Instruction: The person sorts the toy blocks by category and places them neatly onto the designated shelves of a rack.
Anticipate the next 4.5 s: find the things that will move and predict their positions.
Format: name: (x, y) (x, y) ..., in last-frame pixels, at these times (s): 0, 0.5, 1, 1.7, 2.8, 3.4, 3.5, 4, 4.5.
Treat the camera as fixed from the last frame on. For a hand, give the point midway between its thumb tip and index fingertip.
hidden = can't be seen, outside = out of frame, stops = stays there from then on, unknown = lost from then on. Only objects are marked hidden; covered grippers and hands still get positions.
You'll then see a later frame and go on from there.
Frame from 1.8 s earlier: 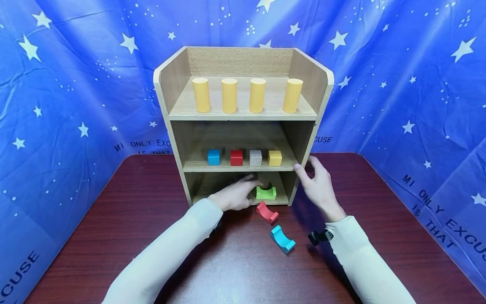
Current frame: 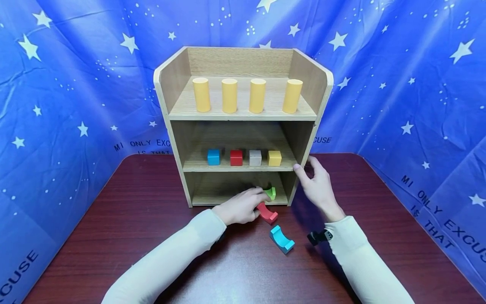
red arch block: (267, 214) (267, 214) (266, 215) (263, 215) (261, 217) (261, 217) (261, 217) (260, 217) (257, 218)
left hand: (268, 207) (267, 208) (267, 211) (267, 213) (265, 217) (265, 217) (265, 218) (263, 219) (260, 218)

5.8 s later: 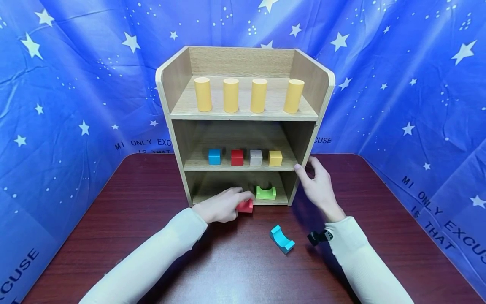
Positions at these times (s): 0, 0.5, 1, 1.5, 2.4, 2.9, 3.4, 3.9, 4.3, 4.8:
red arch block: (244, 206) (242, 201) (242, 197) stops
left hand: (247, 207) (245, 201) (246, 196) (246, 195) (246, 194) (246, 192) (246, 193) (249, 195) (255, 200) (262, 208)

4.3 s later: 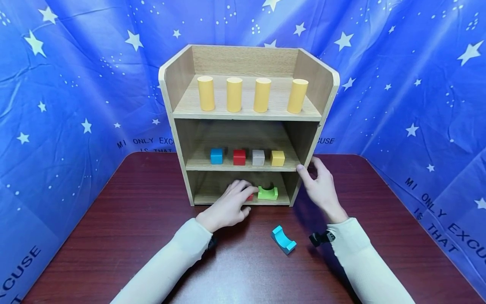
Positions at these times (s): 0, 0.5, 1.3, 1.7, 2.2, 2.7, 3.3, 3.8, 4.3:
left hand: (257, 200) (264, 208) (275, 222) (279, 225) (282, 225) (280, 227) (281, 231) stops

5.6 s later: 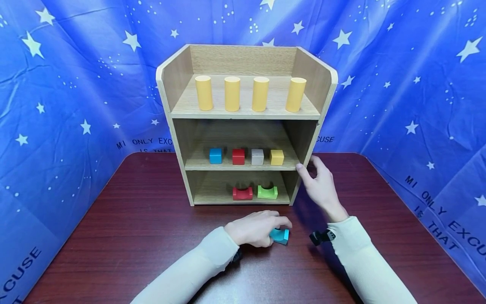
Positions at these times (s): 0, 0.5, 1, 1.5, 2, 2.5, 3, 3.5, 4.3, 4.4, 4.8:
blue arch block: (279, 236) (279, 236) (278, 235) (276, 234) (273, 233) (265, 229) (256, 222) (245, 216) (231, 201) (228, 199) (222, 196)
left hand: (282, 235) (281, 235) (281, 236) (279, 235) (275, 234) (267, 230) (258, 223) (248, 214) (233, 200) (231, 198) (225, 195)

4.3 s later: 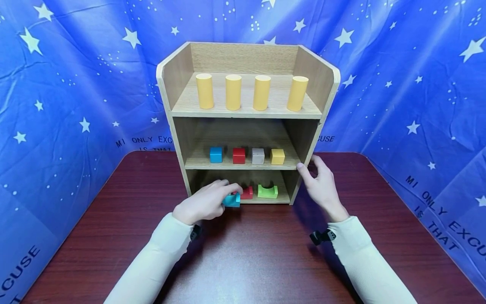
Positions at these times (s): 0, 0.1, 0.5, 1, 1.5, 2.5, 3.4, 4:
blue arch block: (231, 200) (229, 198) (223, 195) stops
left hand: (233, 199) (232, 198) (225, 194) stops

